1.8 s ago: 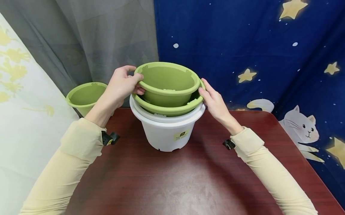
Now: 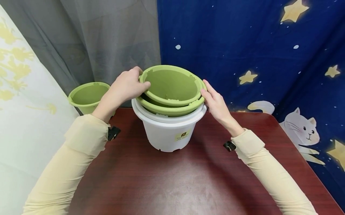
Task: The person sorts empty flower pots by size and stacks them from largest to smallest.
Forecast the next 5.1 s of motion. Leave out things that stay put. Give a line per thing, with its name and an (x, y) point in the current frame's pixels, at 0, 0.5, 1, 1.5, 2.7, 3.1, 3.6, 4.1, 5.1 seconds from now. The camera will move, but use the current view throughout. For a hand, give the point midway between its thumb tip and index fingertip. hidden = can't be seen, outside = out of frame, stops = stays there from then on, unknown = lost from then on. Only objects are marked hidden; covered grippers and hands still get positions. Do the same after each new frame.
left hand: (141, 79) (141, 83) (140, 85) (140, 82) (116, 66) (110, 65) (98, 63) (84, 65) (79, 72)

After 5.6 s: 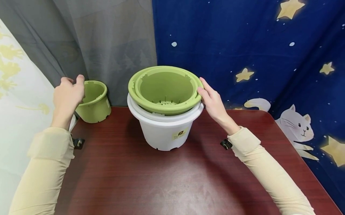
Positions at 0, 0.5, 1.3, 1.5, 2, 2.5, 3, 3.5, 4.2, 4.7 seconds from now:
small green flower pot: (91, 102) (91, 102) (91, 102) (91, 102) (91, 102) (91, 102) (93, 101) (92, 101) (91, 95) (93, 88)
left hand: (71, 77) (67, 84) (68, 93) (66, 94) (66, 99) (65, 100) (64, 101) (61, 101) (62, 94) (61, 88)

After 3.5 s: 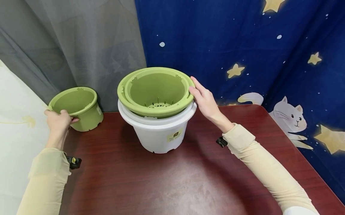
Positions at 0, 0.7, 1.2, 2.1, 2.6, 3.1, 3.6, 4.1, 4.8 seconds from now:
small green flower pot: (77, 109) (74, 103) (73, 95) (72, 89) (69, 82) (68, 73) (62, 63) (59, 56) (61, 47)
left hand: (49, 110) (49, 103) (46, 97) (43, 91) (38, 84) (34, 77) (23, 66) (16, 60) (12, 49)

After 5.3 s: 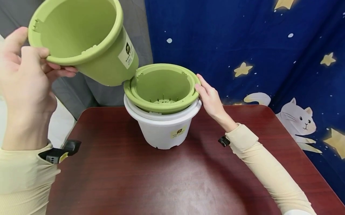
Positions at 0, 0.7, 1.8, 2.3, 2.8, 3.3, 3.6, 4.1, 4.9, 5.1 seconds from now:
small green flower pot: (85, 38) (100, 39) (129, 43) (140, 50) (147, 59) (152, 68) (154, 71) (155, 74) (158, 79) (158, 80)
left hand: (38, 39) (53, 38) (86, 39) (101, 46) (113, 54) (122, 64) (124, 66) (128, 68) (131, 71) (131, 72)

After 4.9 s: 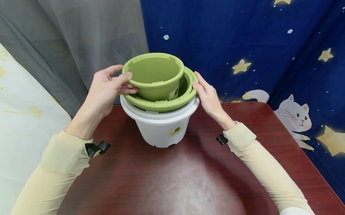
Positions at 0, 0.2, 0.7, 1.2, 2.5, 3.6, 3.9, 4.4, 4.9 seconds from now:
small green flower pot: (154, 78) (155, 78) (158, 80) (160, 81) (161, 82) (160, 83) (160, 83) (160, 83) hidden
left hand: (127, 70) (127, 70) (134, 71) (137, 74) (133, 74) (128, 79) stops

